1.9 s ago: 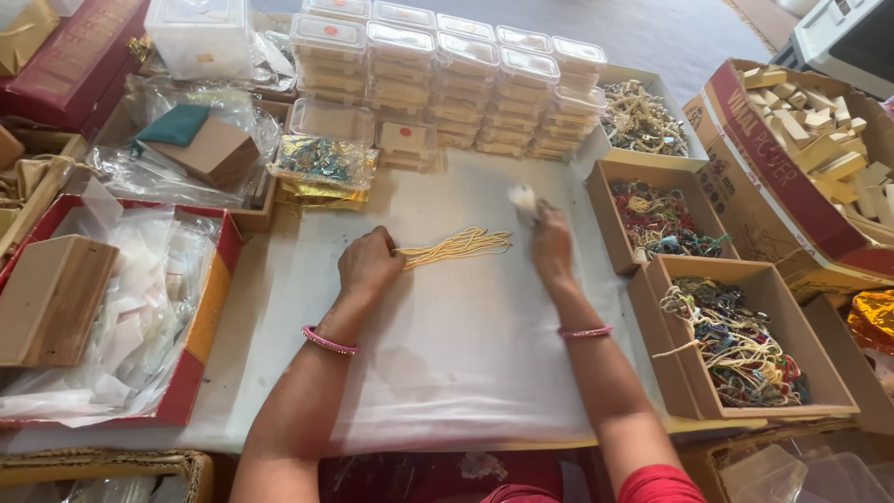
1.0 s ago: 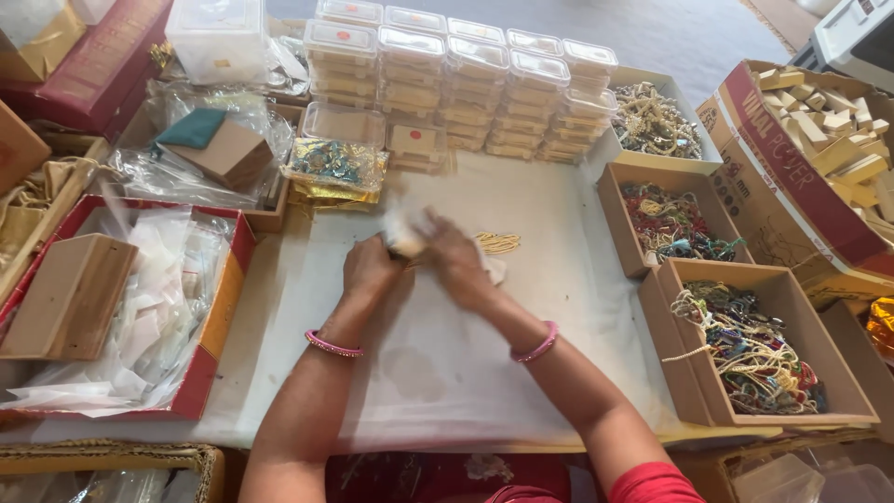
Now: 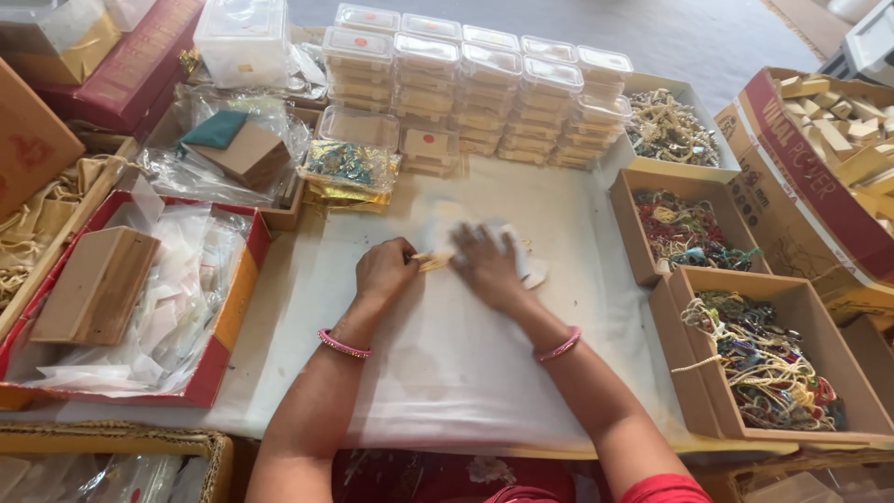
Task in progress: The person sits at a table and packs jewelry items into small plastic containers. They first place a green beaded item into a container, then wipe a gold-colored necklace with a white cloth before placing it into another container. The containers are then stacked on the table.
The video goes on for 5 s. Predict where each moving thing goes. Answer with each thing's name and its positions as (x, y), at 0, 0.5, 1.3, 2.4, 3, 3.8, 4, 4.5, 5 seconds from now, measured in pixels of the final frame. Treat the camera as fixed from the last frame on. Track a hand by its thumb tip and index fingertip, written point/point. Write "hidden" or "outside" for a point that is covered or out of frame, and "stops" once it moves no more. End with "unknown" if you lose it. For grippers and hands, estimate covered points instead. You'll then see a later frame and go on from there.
gold multi-strand necklace: (436, 261) (440, 262) (507, 240) (459, 246) (457, 246) (473, 241) (483, 238) (482, 255) (480, 230)
white wiping cloth: (486, 243) (459, 231) (464, 253) (533, 226) (532, 224) (577, 233) (583, 237) stops
left hand: (416, 261)/(411, 253) (416, 263)/(410, 252) (418, 263)/(411, 254) (418, 255)/(412, 249) (416, 254)/(408, 243) (422, 249)/(418, 238) (451, 248)/(452, 231) (455, 251)/(455, 256) (437, 229)/(448, 237)
right hand: (453, 263)/(454, 233) (470, 255)/(465, 225) (430, 293)/(430, 247) (513, 237)/(515, 219) (514, 235)/(518, 216) (559, 226)/(564, 204) (493, 242)/(501, 210) (506, 252)/(497, 245) (528, 237)/(530, 225)

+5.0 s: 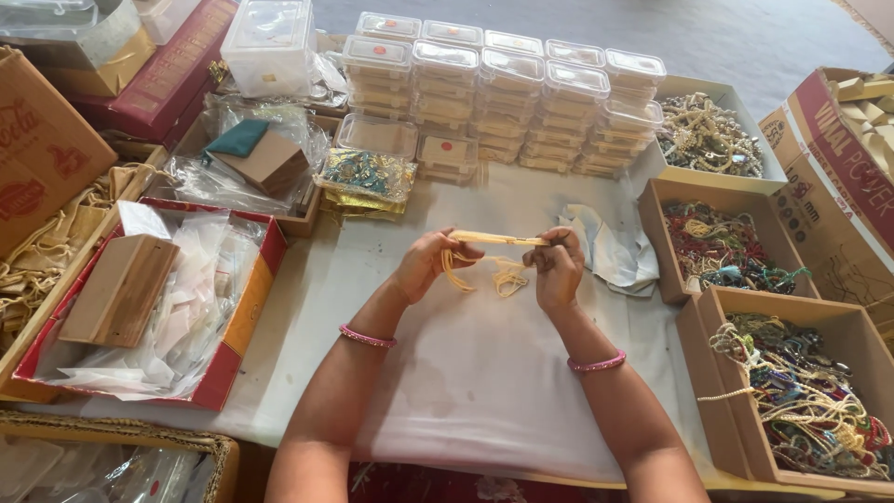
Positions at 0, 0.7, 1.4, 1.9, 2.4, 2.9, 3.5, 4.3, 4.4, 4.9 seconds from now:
gold multi-strand necklace: (497, 242) (544, 266) (488, 281) (477, 247) (481, 268) (467, 244) (479, 265) (492, 264) (486, 259) (478, 267)
left hand: (453, 240)/(463, 248) (483, 269)/(467, 275) (460, 231)/(472, 248) (470, 236)/(485, 250) (476, 241)/(486, 278) (463, 232)/(474, 248) (482, 279)/(484, 272) (482, 267)/(487, 261) (477, 262)/(477, 260) (476, 254)/(482, 269)
right hand: (547, 249)/(549, 237) (480, 285)/(486, 240) (465, 298)/(481, 294) (484, 270)/(484, 273) (497, 257)/(498, 257) (478, 275)/(482, 264) (484, 275)/(480, 257) (490, 271)/(493, 258) (497, 266)/(497, 250) (495, 263)/(479, 239)

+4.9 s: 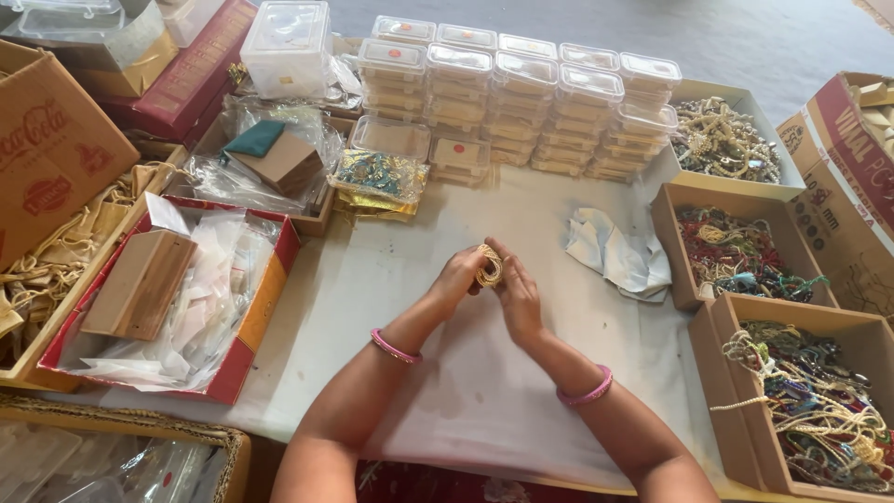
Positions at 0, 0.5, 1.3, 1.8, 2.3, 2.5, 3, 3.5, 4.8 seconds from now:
gold multi-strand necklace: (487, 265) (505, 270) (505, 276) (492, 272) (492, 275) (489, 276) (487, 277) (489, 279) (499, 294)
small clear plastic bag: hidden hidden hidden hidden hidden hidden hidden (275, 136) (483, 286)
left hand: (486, 253)/(492, 268) (507, 281)/(499, 254) (502, 284)/(506, 271) (499, 279)/(497, 251) (248, 208)/(239, 193) (213, 207)/(206, 196) (252, 187)/(259, 183) (278, 150)/(274, 146) (498, 321)/(501, 255)
right hand: (505, 262)/(490, 238) (529, 258)/(501, 252) (512, 259)/(495, 246) (503, 256)/(486, 244) (505, 261)/(490, 249) (505, 261)/(489, 251) (503, 262)/(487, 252) (504, 264)/(488, 256) (494, 267)/(490, 270)

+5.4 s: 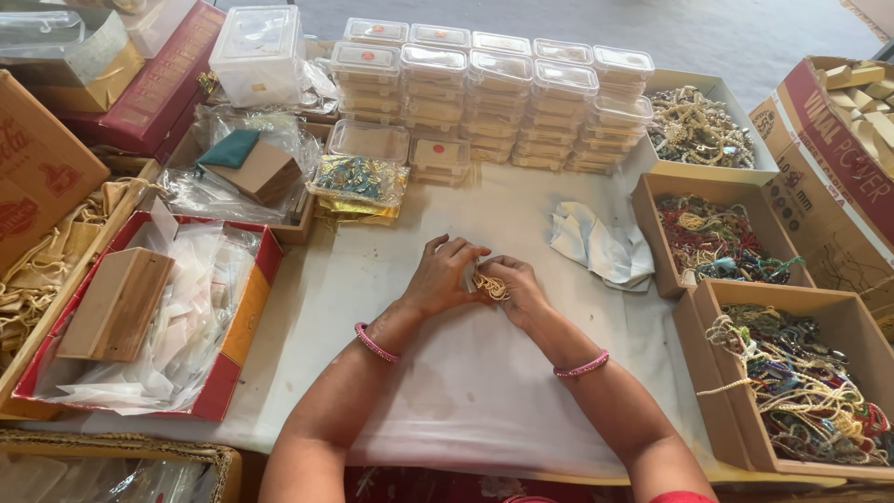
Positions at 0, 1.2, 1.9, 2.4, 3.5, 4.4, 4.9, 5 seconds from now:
gold multi-strand necklace: (490, 285) (493, 291) (493, 293) (494, 290) (459, 256) (450, 251) stops
small clear plastic bag: (474, 274) (473, 276) (476, 280) (475, 277) (456, 264) (450, 256) stops
left hand: (493, 303)/(487, 253) (491, 306)/(479, 256) (494, 307)/(486, 265) (489, 302)/(477, 262) (481, 277)/(479, 247) (463, 254)/(449, 243) stops
right hand: (485, 267)/(482, 266) (483, 269)/(478, 271) (479, 271)/(475, 271) (481, 270)/(480, 267) (461, 264)/(453, 254) (449, 254)/(448, 244) (446, 256)/(441, 245) (448, 256)/(440, 246)

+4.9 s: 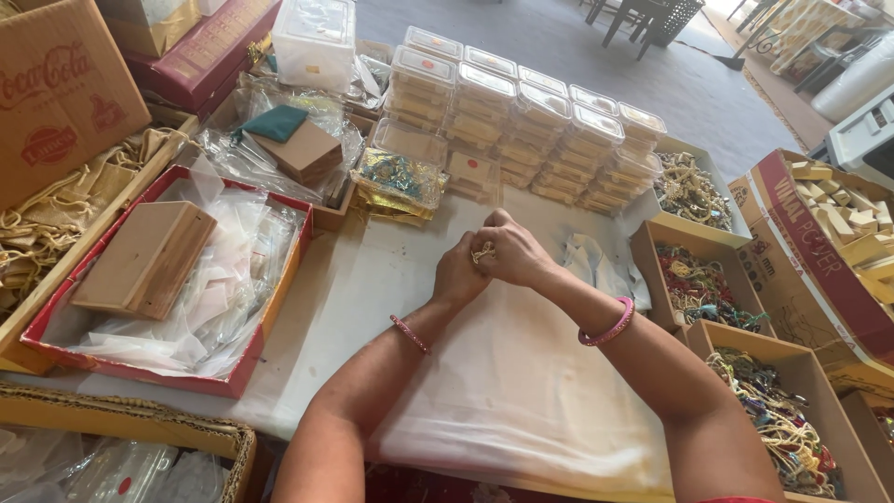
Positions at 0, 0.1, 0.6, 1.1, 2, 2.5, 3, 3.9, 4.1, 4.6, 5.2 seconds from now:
gold multi-strand necklace: (482, 256) (483, 258) (481, 257) (488, 260) (483, 263) (485, 267) (485, 258) (495, 264) (501, 254) stops
small clear plastic bag: (479, 260) (480, 262) (478, 260) (485, 263) (482, 260) (485, 266) (485, 254) (495, 259) (500, 252) stops
left hand: (491, 260)/(479, 246) (492, 260)/(482, 246) (493, 258)/(485, 232) (488, 263)/(482, 213) (488, 261)/(489, 224) (494, 267)/(490, 221) (497, 277)/(485, 221) (494, 249)/(493, 251) (494, 246)/(495, 243) stops
right hand: (481, 259)/(478, 248) (483, 259)/(477, 249) (483, 259)/(479, 254) (485, 252)/(491, 242) (481, 256)/(486, 243) (482, 254)/(485, 248) (497, 255)/(498, 246) (511, 253)/(505, 245) (503, 259)/(504, 248) (497, 265)/(503, 245) (506, 256)/(513, 239)

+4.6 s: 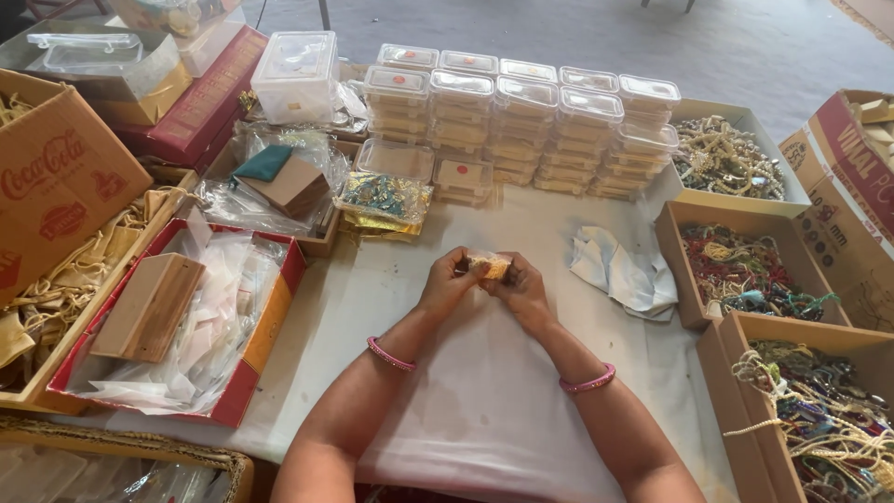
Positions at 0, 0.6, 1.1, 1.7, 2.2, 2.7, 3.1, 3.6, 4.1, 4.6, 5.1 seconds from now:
gold multi-strand necklace: (489, 267) (487, 265) (492, 270) (482, 281) (481, 282) (500, 264) (487, 259) (477, 299) (477, 306) (475, 292) (460, 282)
small clear plastic bag: (487, 265) (487, 262) (492, 270) (481, 280) (480, 281) (499, 262) (487, 259) (477, 299) (477, 306) (475, 292) (460, 283)
tan drawstring pouch: hidden hidden hidden hidden hidden (379, 226) (456, 284) (433, 256) (432, 260) (455, 257) (463, 256)
left hand: (486, 266)/(484, 265) (483, 260)/(484, 258) (483, 255)/(473, 230) (100, 238)/(85, 214) outside (420, 249)/(420, 238) (464, 280)/(452, 286) (467, 281)/(465, 274) (467, 286)/(465, 285) (464, 283)/(463, 275) (461, 298)/(459, 273)
right hand: (483, 281)/(490, 260) (493, 271)/(501, 252) (490, 281)/(493, 269) (480, 285)/(480, 267) (477, 285)/(478, 271) (493, 263)/(503, 258) (490, 267)/(504, 254) (475, 288)/(484, 283) (475, 322)/(471, 286) (477, 307)/(478, 284) (465, 291)/(468, 269)

